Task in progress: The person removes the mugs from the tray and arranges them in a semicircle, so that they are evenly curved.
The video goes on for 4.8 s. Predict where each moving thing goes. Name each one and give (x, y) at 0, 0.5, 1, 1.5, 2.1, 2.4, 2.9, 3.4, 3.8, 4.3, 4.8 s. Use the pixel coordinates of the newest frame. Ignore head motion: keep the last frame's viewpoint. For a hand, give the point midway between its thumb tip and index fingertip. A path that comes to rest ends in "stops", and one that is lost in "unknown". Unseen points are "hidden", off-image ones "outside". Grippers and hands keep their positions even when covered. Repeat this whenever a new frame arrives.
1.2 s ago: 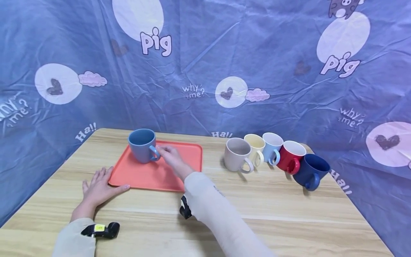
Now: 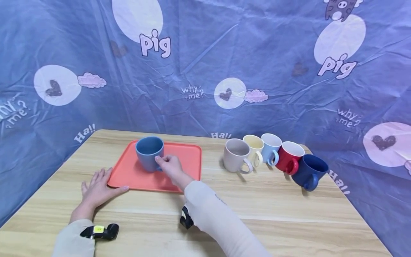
gray-blue mug: (150, 154) (152, 157) (153, 161) (163, 163) (189, 160) (203, 161) (217, 167) (224, 172) (227, 173) (228, 173) hidden
right hand: (159, 161) (160, 165) (165, 167) (177, 168) (206, 168) (220, 170) (235, 176) (242, 181) (243, 183) (245, 182) unknown

